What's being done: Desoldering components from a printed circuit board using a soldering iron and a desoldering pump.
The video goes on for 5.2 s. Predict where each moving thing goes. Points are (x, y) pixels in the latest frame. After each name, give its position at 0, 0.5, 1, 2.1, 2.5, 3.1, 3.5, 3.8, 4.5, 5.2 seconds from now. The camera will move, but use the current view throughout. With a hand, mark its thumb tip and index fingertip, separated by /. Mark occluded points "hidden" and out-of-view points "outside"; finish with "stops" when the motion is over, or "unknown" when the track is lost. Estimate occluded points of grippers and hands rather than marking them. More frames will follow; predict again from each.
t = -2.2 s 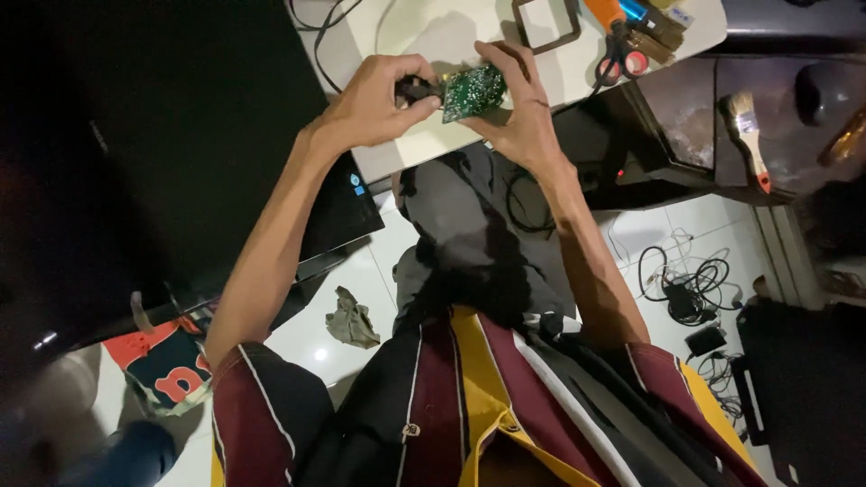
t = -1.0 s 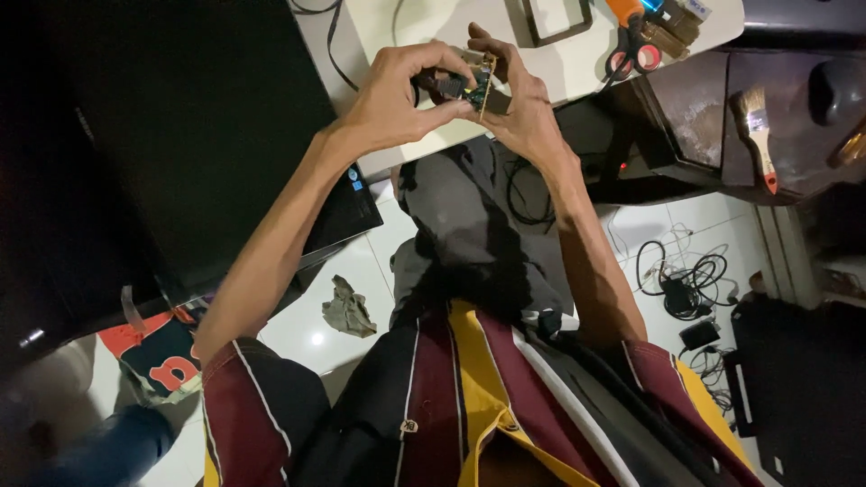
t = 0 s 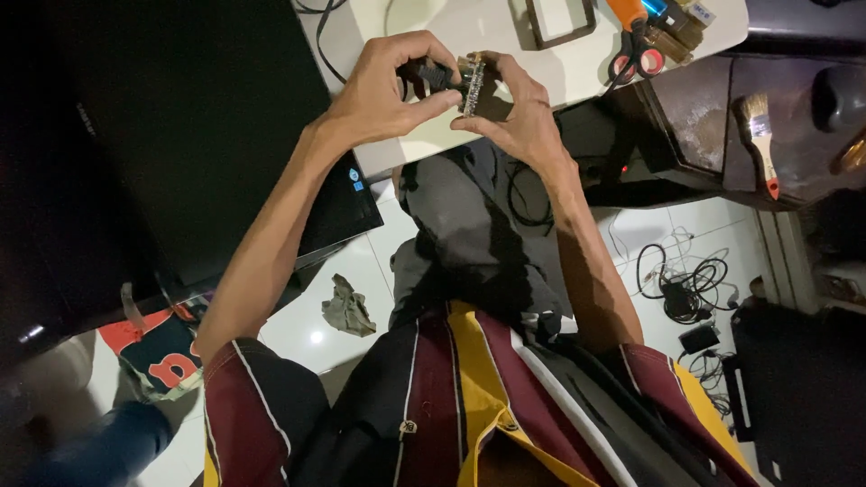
green circuit board with attached black cable: (471, 84) (472, 83) (471, 85) (476, 87) (489, 90) (478, 84) (462, 79) stops
left hand: (451, 99)/(450, 81) (444, 88)/(443, 75) (429, 87)/(433, 74) (442, 92)/(448, 82) (466, 120)/(480, 87) (460, 102)/(473, 72) (453, 69)/(460, 32) (436, 48)/(433, 16) stops
right hand: (451, 129)/(475, 60) (457, 127)/(485, 67) (459, 122)/(488, 65) (461, 119)/(491, 55) (464, 109)/(490, 47) (457, 121)/(479, 51) (457, 131)/(464, 85) (489, 104)/(482, 123) (504, 83)/(485, 74) (503, 85)/(491, 75)

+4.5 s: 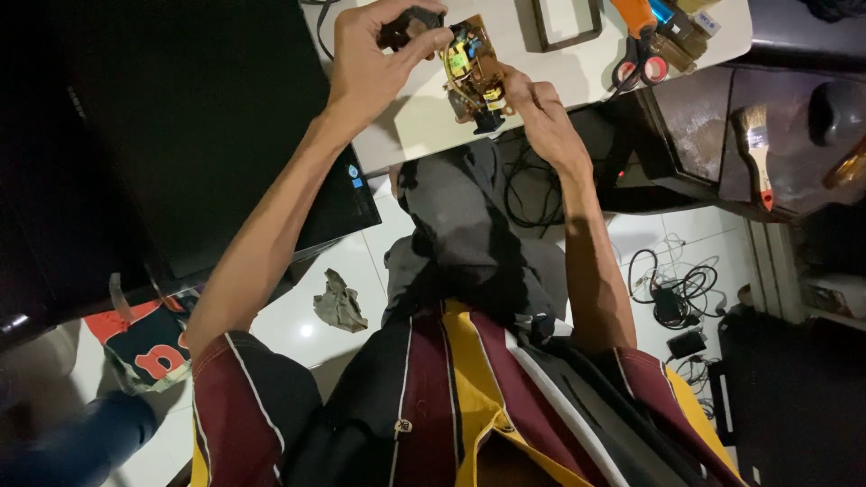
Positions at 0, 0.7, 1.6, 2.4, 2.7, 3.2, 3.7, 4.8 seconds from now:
left hand: (448, 38)/(446, 9) (446, 38)/(446, 14) (451, 45)/(454, 13) (454, 60)/(461, 26) (455, 78)/(465, 52) (451, 96)/(459, 68) stops
right hand: (514, 80)/(493, 70) (511, 82)/(499, 72) (497, 99)/(479, 79) (485, 116)/(483, 75) (478, 117)/(493, 51) (470, 118)/(490, 47) (469, 118)/(493, 48) (476, 142)/(506, 83)

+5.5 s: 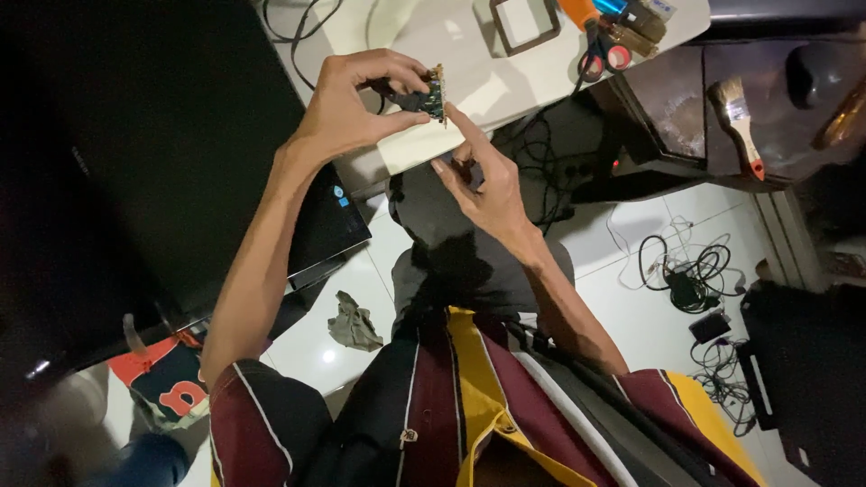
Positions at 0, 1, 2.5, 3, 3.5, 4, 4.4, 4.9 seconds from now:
green circuit board with attached black cable: (433, 95) (435, 95) (434, 91) (432, 94) (438, 117) (436, 121) (446, 99) (444, 94)
left hand: (422, 120)/(423, 93) (424, 119)/(426, 94) (415, 113)/(420, 83) (401, 105)/(404, 75) (421, 95)/(419, 76) (417, 94)/(415, 80) (390, 98)/(397, 75) (385, 114)/(387, 92)
right hand: (436, 162)/(448, 107) (438, 163)/(451, 108) (445, 126)/(445, 61) (446, 133)/(452, 73) (465, 158)/(440, 123) (464, 159)/(439, 128) (461, 141)/(466, 80) (463, 121)/(457, 64)

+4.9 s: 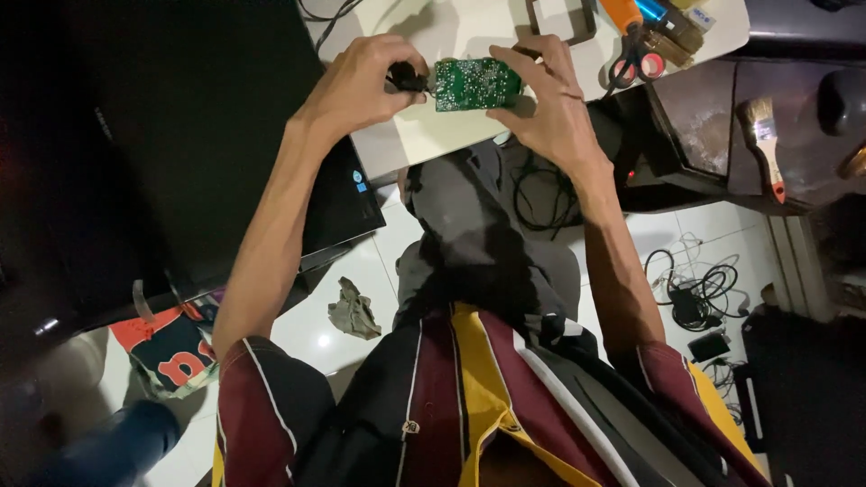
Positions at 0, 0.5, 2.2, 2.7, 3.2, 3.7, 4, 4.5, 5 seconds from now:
green circuit board with attached black cable: (475, 84) (468, 69) (474, 63) stops
orange soldering iron: (620, 12) (620, 12) (791, 222) (818, 293) (848, 372) (697, 13) outside outside outside
right hand: (492, 113)/(493, 54) (497, 87)/(478, 32) (818, 223)/(859, 224) unknown

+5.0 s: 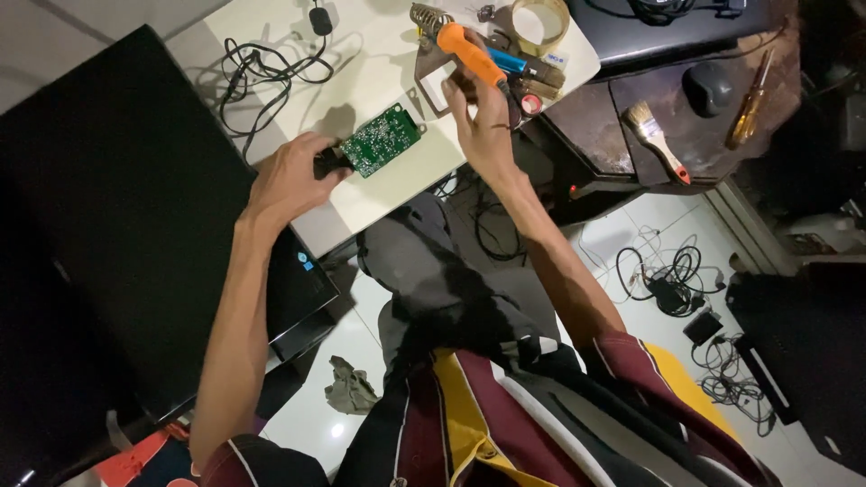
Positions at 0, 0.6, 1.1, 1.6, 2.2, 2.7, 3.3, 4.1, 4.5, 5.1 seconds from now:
small coil of solder wire: (484, 14) (484, 14) (461, 84) (430, 179) (354, 167) (352, 161) (355, 160) (356, 158) (359, 168) (361, 162)
left hand: (346, 176)/(338, 149) (352, 181)/(333, 125) (326, 144)/(317, 106) (323, 142)/(334, 142) (366, 174)/(364, 167) (357, 163)/(362, 153) (374, 171)/(373, 150) (367, 161)/(371, 146) (374, 169)/(377, 158) (365, 158)/(370, 150)
right hand: (445, 89)/(453, 72) (507, 31)/(498, 20) (483, 33)/(480, 10) (447, 175)/(450, 159) (374, 171)/(377, 165) (381, 167)/(380, 161) (383, 161)/(388, 159) (395, 162)/(396, 158) (376, 167)/(374, 158) (380, 162)/(378, 160)

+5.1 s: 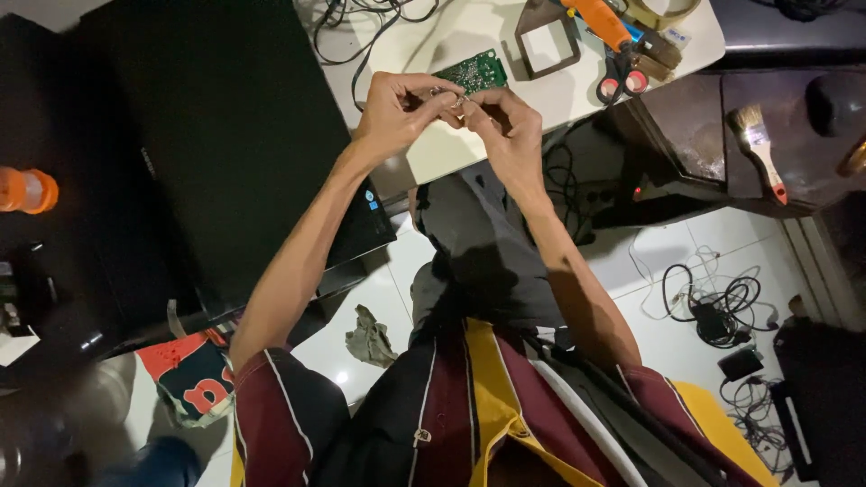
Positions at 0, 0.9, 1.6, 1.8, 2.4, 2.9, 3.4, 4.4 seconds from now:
green circuit board with attached black cable: (471, 74) (471, 74) (471, 74) (471, 74) (471, 74) (455, 92) (457, 93) (489, 85)
left hand: (454, 103)/(461, 97) (442, 94)/(452, 89) (451, 97)/(449, 98) (439, 91)/(439, 94) (405, 71)/(426, 72) (418, 80)/(415, 86) (421, 87)/(409, 84) (428, 110)/(432, 105)
right hand: (469, 111)/(466, 109) (476, 114)/(479, 89) (466, 93)/(453, 75) (466, 105)/(457, 95) (474, 115)/(459, 53) (481, 120)/(462, 62) (481, 119)/(456, 67) (547, 67)/(556, 40)

